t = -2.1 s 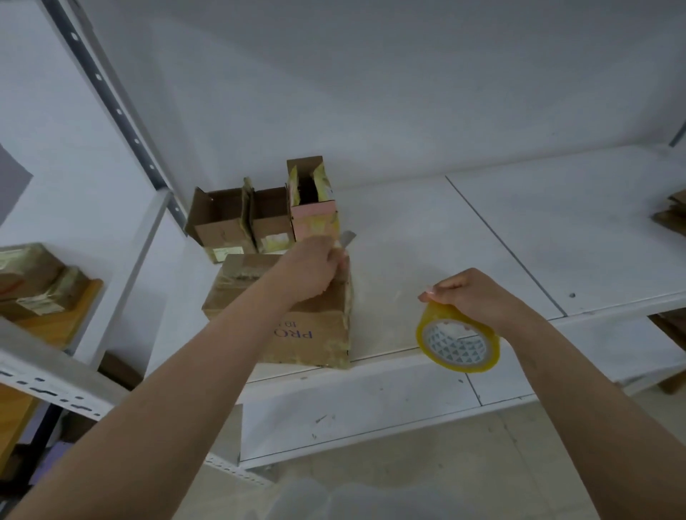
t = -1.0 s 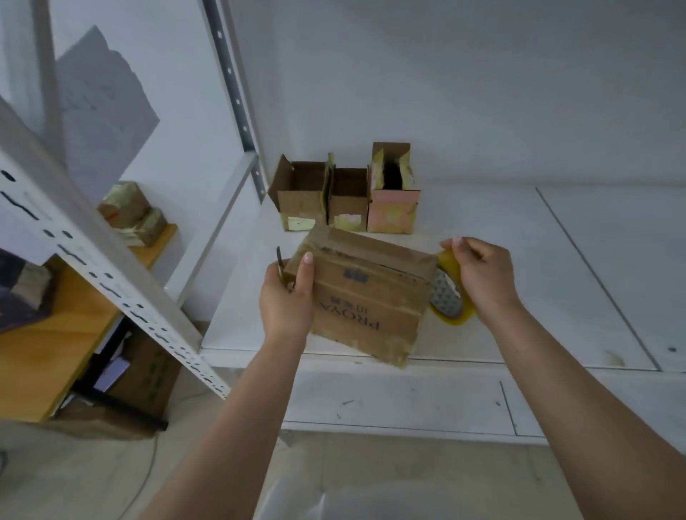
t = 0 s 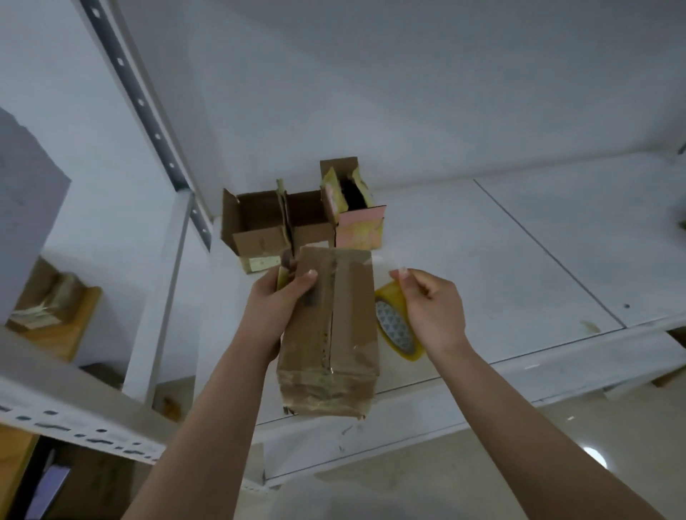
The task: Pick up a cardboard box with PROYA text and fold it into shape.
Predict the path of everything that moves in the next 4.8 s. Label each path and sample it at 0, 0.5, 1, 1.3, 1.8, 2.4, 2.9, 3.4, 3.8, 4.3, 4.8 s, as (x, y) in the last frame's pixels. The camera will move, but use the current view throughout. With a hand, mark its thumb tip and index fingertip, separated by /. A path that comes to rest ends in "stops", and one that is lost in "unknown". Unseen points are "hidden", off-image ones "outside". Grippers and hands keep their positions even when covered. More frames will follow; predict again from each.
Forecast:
brown PROYA cardboard box: (330, 327) (369, 285) (377, 290) stops
yellow tape roll: (398, 323) (425, 301) (462, 278) (481, 293) (508, 325) (451, 354) (442, 354) (467, 356) (502, 353) (522, 358) (521, 329)
yellow utility knife: (283, 272) (313, 241) (349, 202) (408, 216) (263, 288) (308, 318) (358, 292) (422, 259) (449, 308) (456, 287) (474, 272)
left hand: (314, 268)/(314, 265) (351, 234)/(349, 236) (384, 195)/(365, 191) (443, 225)/(419, 243) (295, 277)/(283, 304) (322, 306)/(326, 337) (319, 238)/(336, 260) (416, 254)/(406, 288) (443, 293)/(411, 321) (440, 279)/(422, 308) (488, 280)/(480, 304)
right hand: (406, 266)/(389, 269) (430, 251)/(418, 255) (452, 218)/(440, 229) (438, 237)/(431, 239) (448, 276)/(455, 277) (410, 315)/(418, 318) (405, 311)/(412, 315) (427, 320)/(426, 315) (460, 307)/(449, 312) (489, 299)/(477, 305) (500, 265)/(484, 278)

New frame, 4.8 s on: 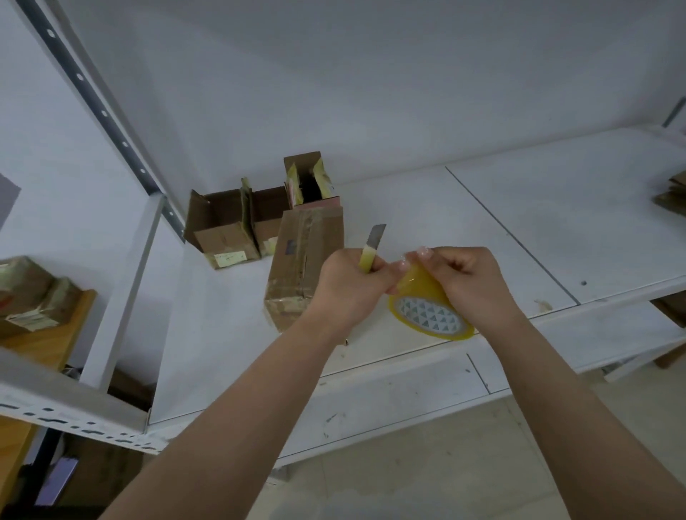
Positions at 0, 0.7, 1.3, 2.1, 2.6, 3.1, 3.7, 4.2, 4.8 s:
brown PROYA cardboard box: (303, 268) (303, 268) (298, 275) (297, 277) (302, 277) (306, 275) (306, 276) (307, 277) (318, 289)
yellow utility knife: (370, 252) (233, 332) (227, 354) stops
left hand: (406, 260)/(395, 283) (232, 345)/(230, 347) (270, 298)/(271, 270) (242, 292)/(249, 270) (282, 293)/(271, 270) (315, 304)/(303, 265) (307, 299)/(303, 266) (303, 256)/(287, 230) (330, 293)/(297, 219)
right hand: (416, 246)/(403, 259) (406, 311)/(405, 293) (324, 302)/(332, 271) (314, 310)/(327, 273) (321, 308)/(334, 270) (333, 306)/(336, 266) (333, 299)/(328, 262) (364, 268)/(368, 234) (407, 212)/(407, 192)

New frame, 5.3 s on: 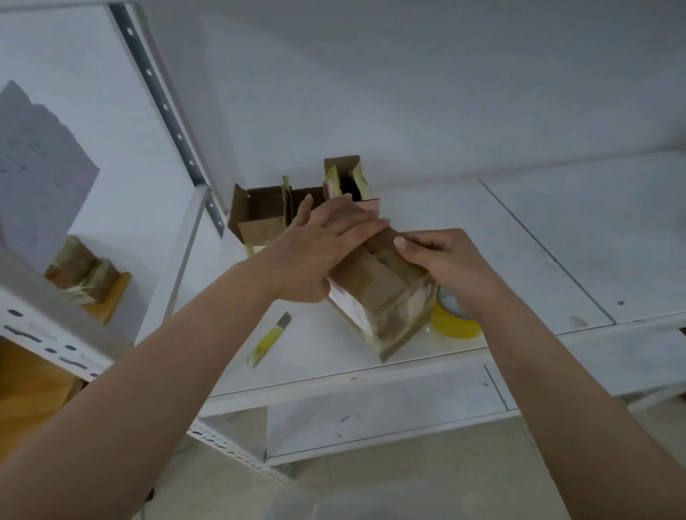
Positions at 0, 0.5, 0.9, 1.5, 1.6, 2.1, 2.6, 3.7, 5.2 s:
yellow tape roll: (459, 309) (459, 303) (468, 313) (466, 273) (469, 280) (502, 318) (472, 321) (444, 341) (479, 346)
yellow utility knife: (268, 340) (268, 340) hidden hidden hidden hidden hidden (277, 329) (419, 300)
left hand: (328, 277)/(383, 215) (325, 263)/(372, 238) (393, 281)/(388, 244) (437, 225)/(413, 259) (423, 224)/(406, 256) (322, 277)/(316, 312) (299, 297)/(305, 330) (277, 333)/(260, 322) (416, 287)/(387, 315)
right hand: (394, 237)/(384, 238) (444, 318)/(447, 301) (449, 328)/(455, 319) (445, 276)/(450, 279) (447, 266)/(446, 273) (447, 280)/(460, 295) (418, 284)/(438, 302) (412, 296)/(419, 312) (439, 303)/(428, 310)

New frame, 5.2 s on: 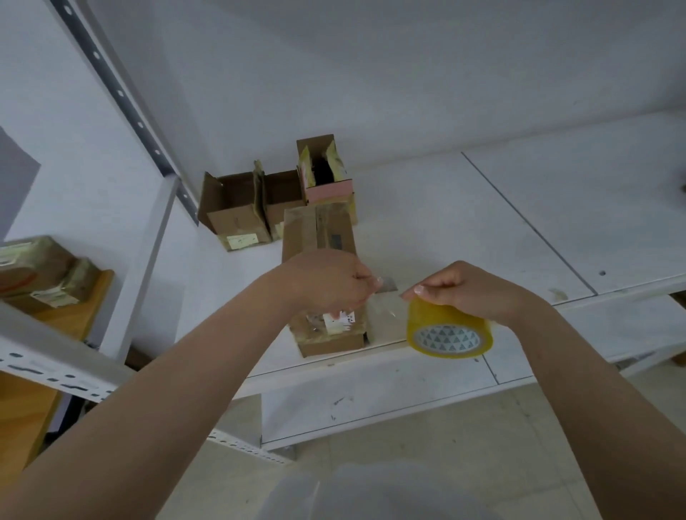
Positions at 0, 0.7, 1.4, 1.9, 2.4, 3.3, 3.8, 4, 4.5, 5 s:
brown PROYA cardboard box: (324, 277) (324, 277) (324, 277) (324, 277) (300, 273) stops
yellow tape roll: (449, 328) (477, 326) (443, 268) (446, 276) stops
yellow utility knife: (382, 285) (373, 258) (390, 225) (231, 283) (212, 342) stops
left hand: (382, 271)/(352, 302) (375, 284)/(363, 281) (414, 241)/(402, 257) (230, 288)/(243, 288) (296, 302)/(292, 274) (287, 310)/(289, 287) (297, 311)/(289, 298) (301, 319)/(292, 298) (323, 303)/(324, 288) (292, 303)/(291, 279)
right hand: (410, 286)/(398, 294) (447, 272)/(435, 282) (426, 211)/(416, 217) (430, 289)/(424, 270) (344, 300)/(357, 282) (348, 303)/(347, 273) (349, 305)/(347, 278) (341, 313)/(349, 280) (332, 296)/(327, 263) (347, 295)/(340, 263)

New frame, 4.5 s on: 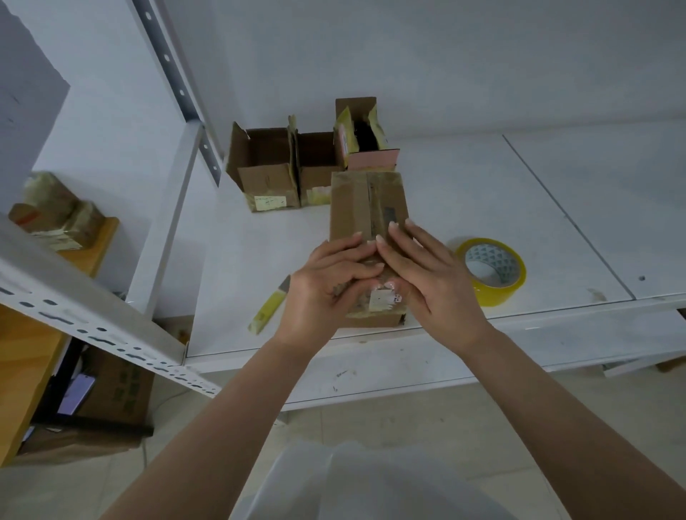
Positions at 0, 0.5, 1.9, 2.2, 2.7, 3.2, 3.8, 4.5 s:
brown PROYA cardboard box: (369, 247) (369, 248) (392, 209) (389, 251) (400, 226) (454, 168) (430, 143) (427, 139)
left hand: (373, 279)/(376, 263) (340, 276)/(342, 250) (341, 226)/(332, 199) (367, 234)/(344, 223) (353, 231)/(335, 252) (400, 147)/(391, 141) (360, 161)/(365, 155) (385, 159)/(386, 143)
right hand: (385, 273)/(381, 237) (400, 273)/(393, 239) (432, 244)/(436, 230) (423, 242)/(432, 229) (431, 261)/(430, 253) (491, 157)/(491, 162) (458, 128)/(455, 137) (468, 140)/(475, 138)

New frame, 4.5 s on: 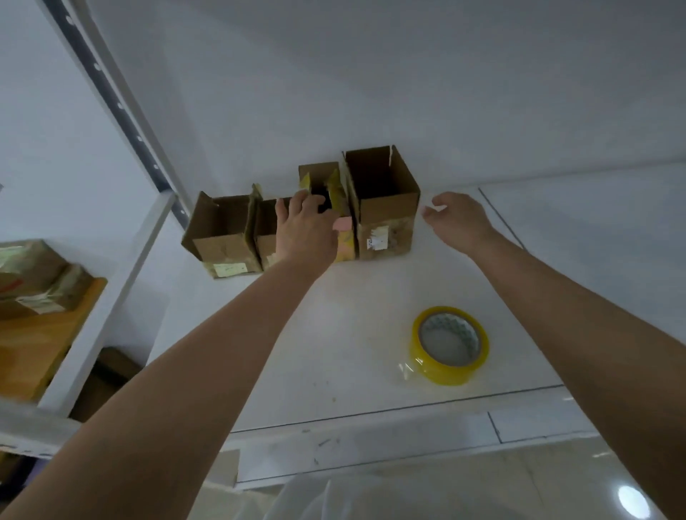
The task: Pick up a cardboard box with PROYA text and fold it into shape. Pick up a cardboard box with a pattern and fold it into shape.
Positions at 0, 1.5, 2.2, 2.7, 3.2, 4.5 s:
left hand: (334, 228)/(337, 212) outside outside outside outside outside
right hand: (420, 206)/(433, 201) outside outside outside outside outside

